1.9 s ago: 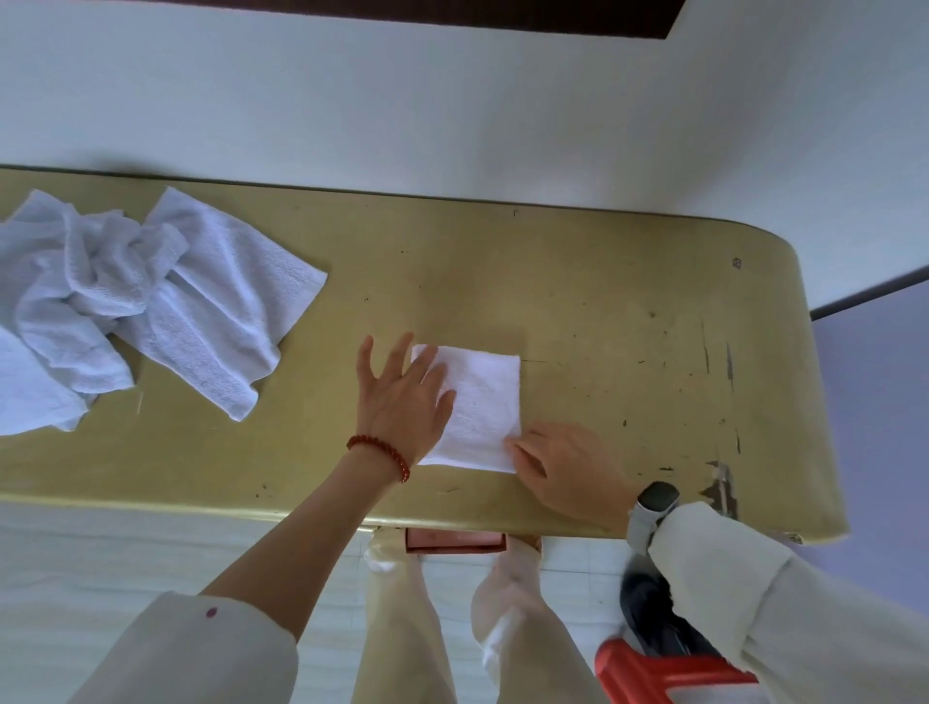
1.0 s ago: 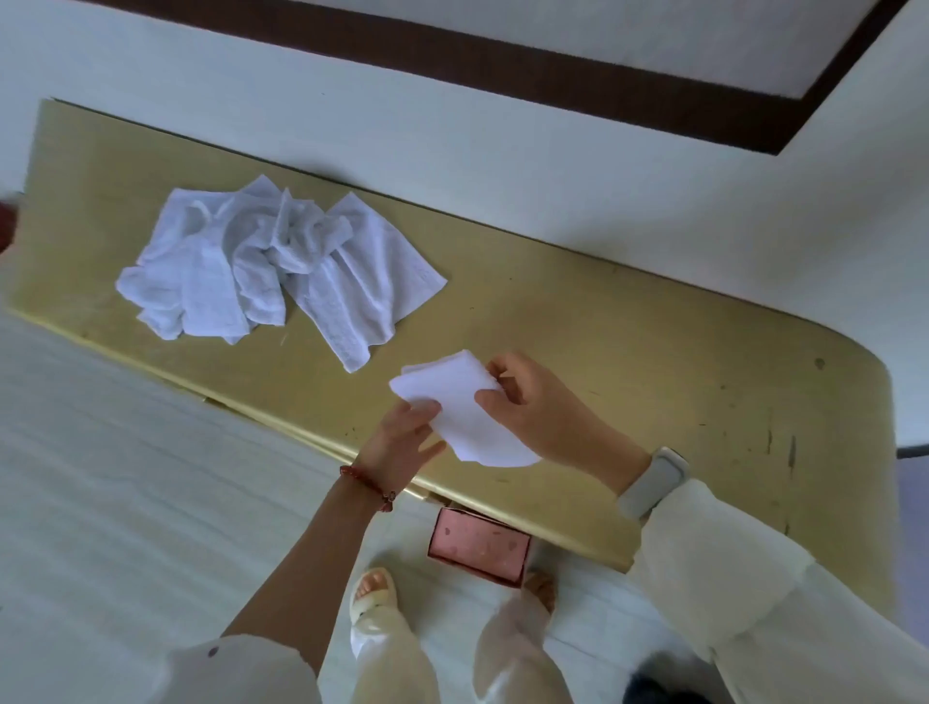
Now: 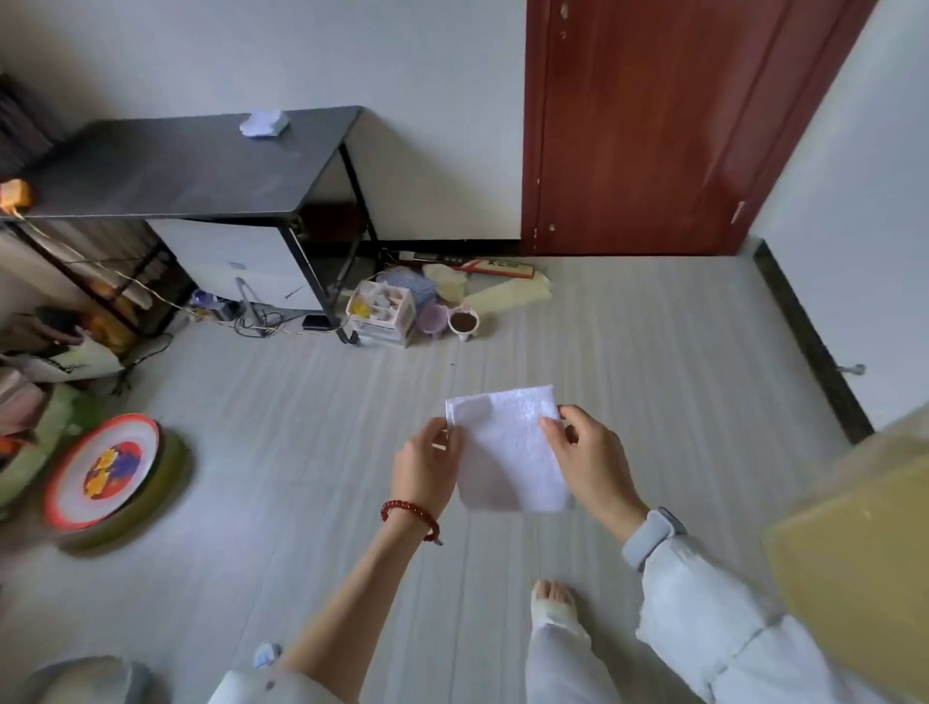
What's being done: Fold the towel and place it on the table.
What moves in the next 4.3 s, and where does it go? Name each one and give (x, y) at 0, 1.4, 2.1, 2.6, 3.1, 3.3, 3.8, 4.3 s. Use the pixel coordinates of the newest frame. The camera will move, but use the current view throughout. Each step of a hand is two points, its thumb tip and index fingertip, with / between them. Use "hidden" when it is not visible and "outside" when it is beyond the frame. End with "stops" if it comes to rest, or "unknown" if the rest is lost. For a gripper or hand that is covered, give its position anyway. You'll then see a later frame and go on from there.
white towel: (507, 449) (169, 138) (219, 82) (237, 97) (233, 91) (233, 91) hidden hidden
left hand: (456, 428)/(463, 440) (171, 160)/(171, 158) (224, 97)/(228, 98) (243, 116)/(245, 109) (242, 110)/(245, 106) (249, 93)/(254, 91) (340, 91)/(354, 90) (464, 228)/(484, 238)
right hand: (545, 416)/(567, 442) (204, 149)/(205, 153) (250, 97)/(251, 103) (267, 119)/(271, 110) (262, 113)/(270, 110) (271, 96)/(276, 98) (349, 108)/(359, 111) (444, 285)/(462, 290)

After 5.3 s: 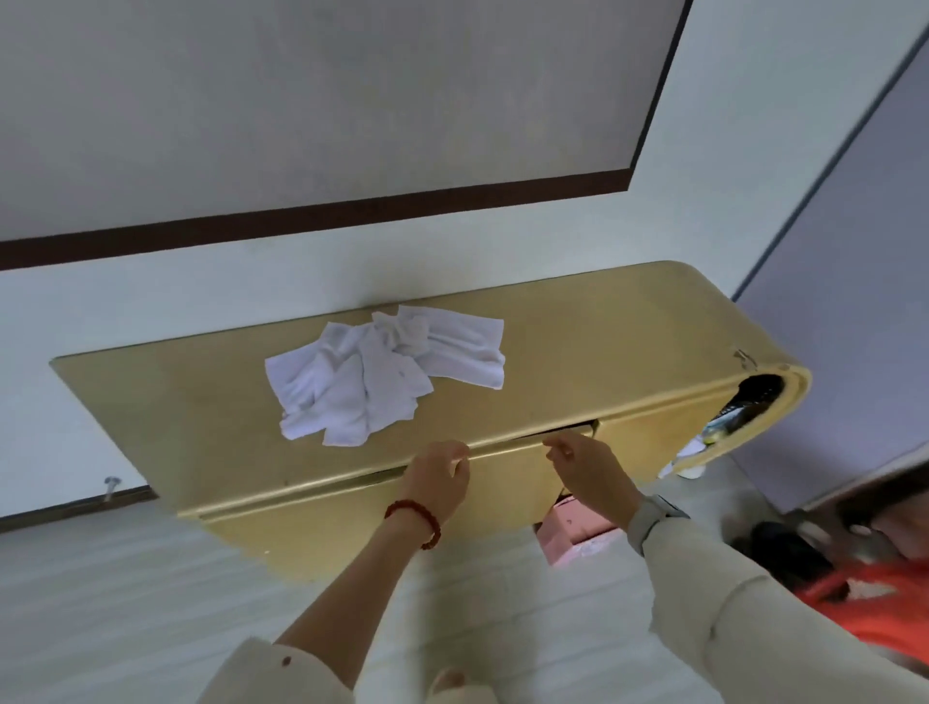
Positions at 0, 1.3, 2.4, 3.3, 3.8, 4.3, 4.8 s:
white towel: (460, 345) (537, 293) (612, 322) (609, 361) (606, 357) (605, 361) (612, 351)
left hand: (463, 459)/(469, 450) (515, 295)/(516, 301) (582, 353)/(581, 351) (553, 337)/(557, 344) (549, 331)/(553, 335) (547, 332)/(547, 334) (575, 335)/(569, 326)
right hand: (558, 451)/(544, 444) (604, 261)/(596, 263) (691, 321)/(683, 324) (655, 319)/(647, 321) (656, 320)/(648, 322) (655, 324)/(647, 325) (650, 326)/(639, 319)

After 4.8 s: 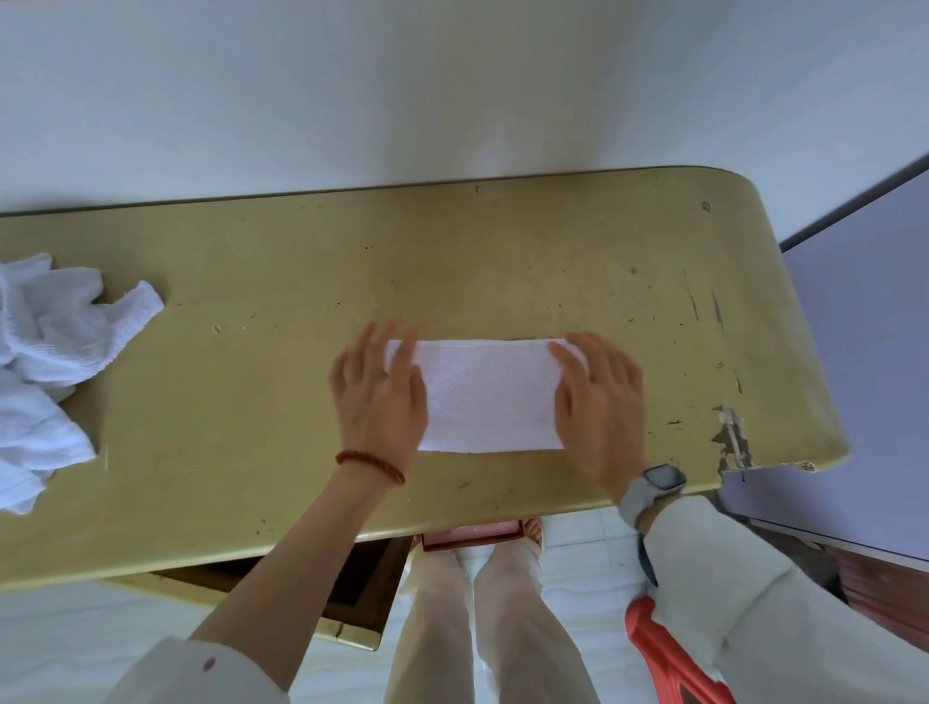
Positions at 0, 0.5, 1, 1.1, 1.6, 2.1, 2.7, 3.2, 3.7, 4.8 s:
white towel: (486, 395) (483, 396) (440, 420) (429, 422) (429, 424) (425, 425) (406, 425) (417, 413) (415, 417) (381, 252)
left hand: (406, 366)/(408, 335) (463, 401)/(449, 353) (376, 411)/(399, 392) (355, 400)/(394, 376) (384, 398)/(368, 344) (384, 398)/(369, 346) (364, 340)/(321, 276) (368, 315)/(365, 295) (348, 312)/(362, 309) (306, 176)/(309, 169)
right hand: (568, 374)/(559, 343) (526, 398)/(532, 348) (507, 458)/(508, 449) (480, 489)/(477, 488) (445, 307)/(450, 309) (449, 303)/(443, 309) (417, 302)/(414, 306) (450, 290)/(448, 288) (442, 296)/(440, 299) (428, 127)/(412, 123)

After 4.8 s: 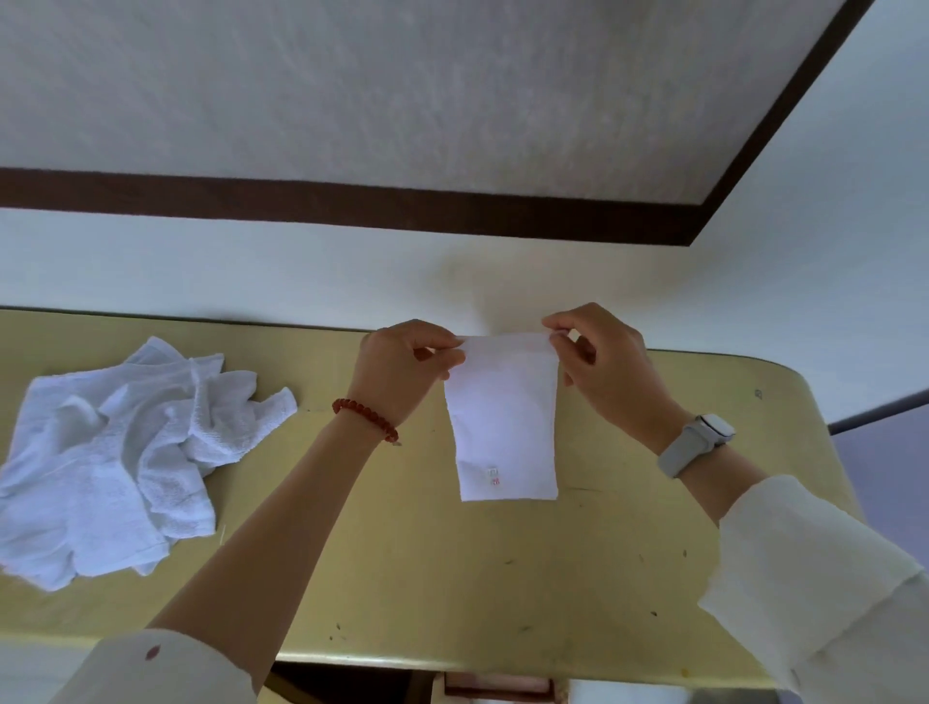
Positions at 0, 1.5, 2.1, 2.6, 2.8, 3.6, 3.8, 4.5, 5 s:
white towel: (504, 414) (484, 464) (485, 503) (479, 483) (478, 479) (475, 471) (474, 469) (479, 473) (484, 478)
left hand: (459, 353)/(463, 348) (447, 528)/(450, 525) (440, 473)/(447, 467) (432, 436)/(435, 428) (438, 431)/(440, 426) (441, 408)/(433, 407) (421, 424)/(430, 405) (457, 464)/(452, 437) (434, 476)/(440, 466)
right hand: (555, 334)/(541, 327) (556, 517)/(545, 517) (536, 479)/(524, 469) (524, 433)/(516, 430) (524, 430)/(517, 428) (523, 438)/(516, 429) (535, 443)/(527, 419) (497, 470)/(500, 437) (526, 494)/(537, 478)

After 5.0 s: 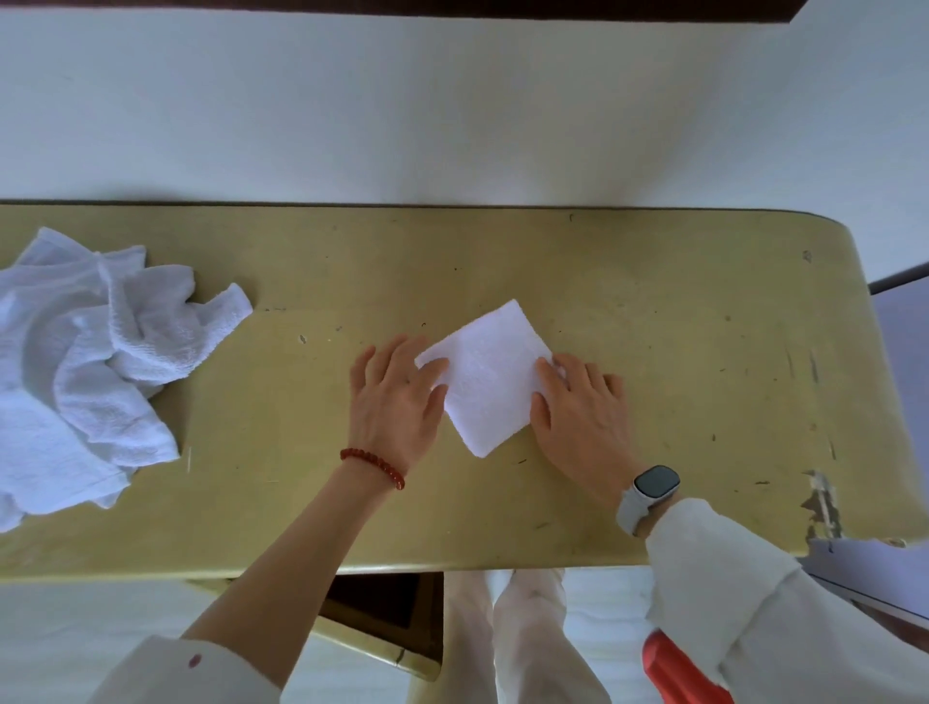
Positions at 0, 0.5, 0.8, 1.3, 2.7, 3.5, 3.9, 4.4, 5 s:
white towel: (489, 377) (491, 421) (485, 432) hidden hidden hidden hidden hidden hidden
left hand: (430, 380)/(436, 368) (450, 415)/(432, 388) (448, 413)/(429, 374) outside unknown
right hand: (540, 393)/(549, 373) (510, 363)/(525, 342) (501, 380)/(510, 382) outside unknown

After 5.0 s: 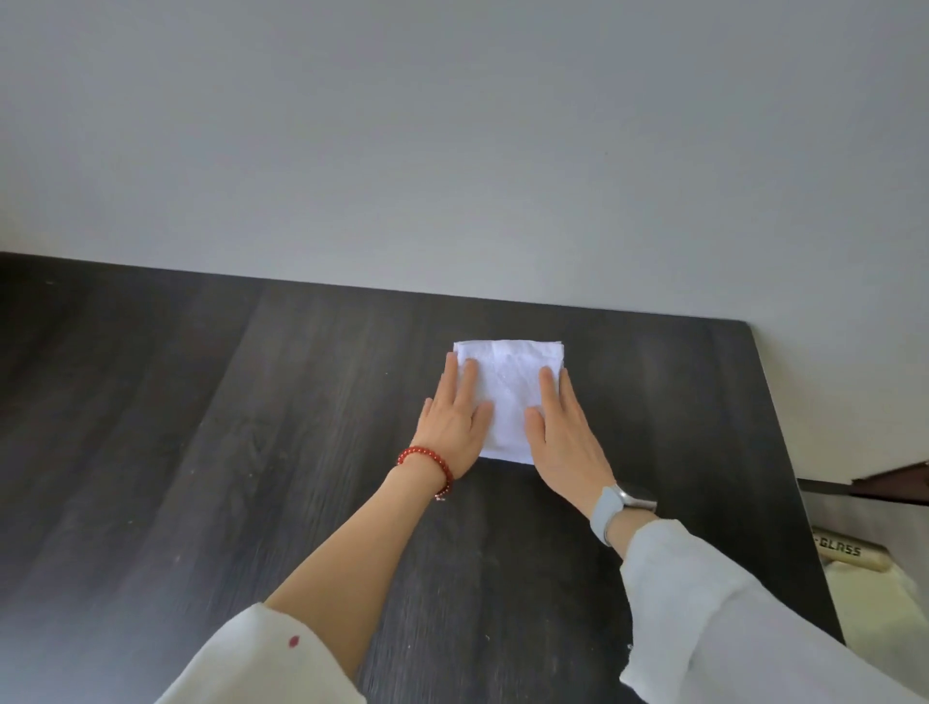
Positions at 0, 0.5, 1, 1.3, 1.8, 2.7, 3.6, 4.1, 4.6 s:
white towel: (508, 398) (505, 475) hidden hidden hidden hidden hidden hidden hidden
left hand: (485, 399)/(471, 357) (510, 551)/(514, 492) unknown
right hand: (530, 403)/(548, 359) (741, 626)/(695, 574) unknown

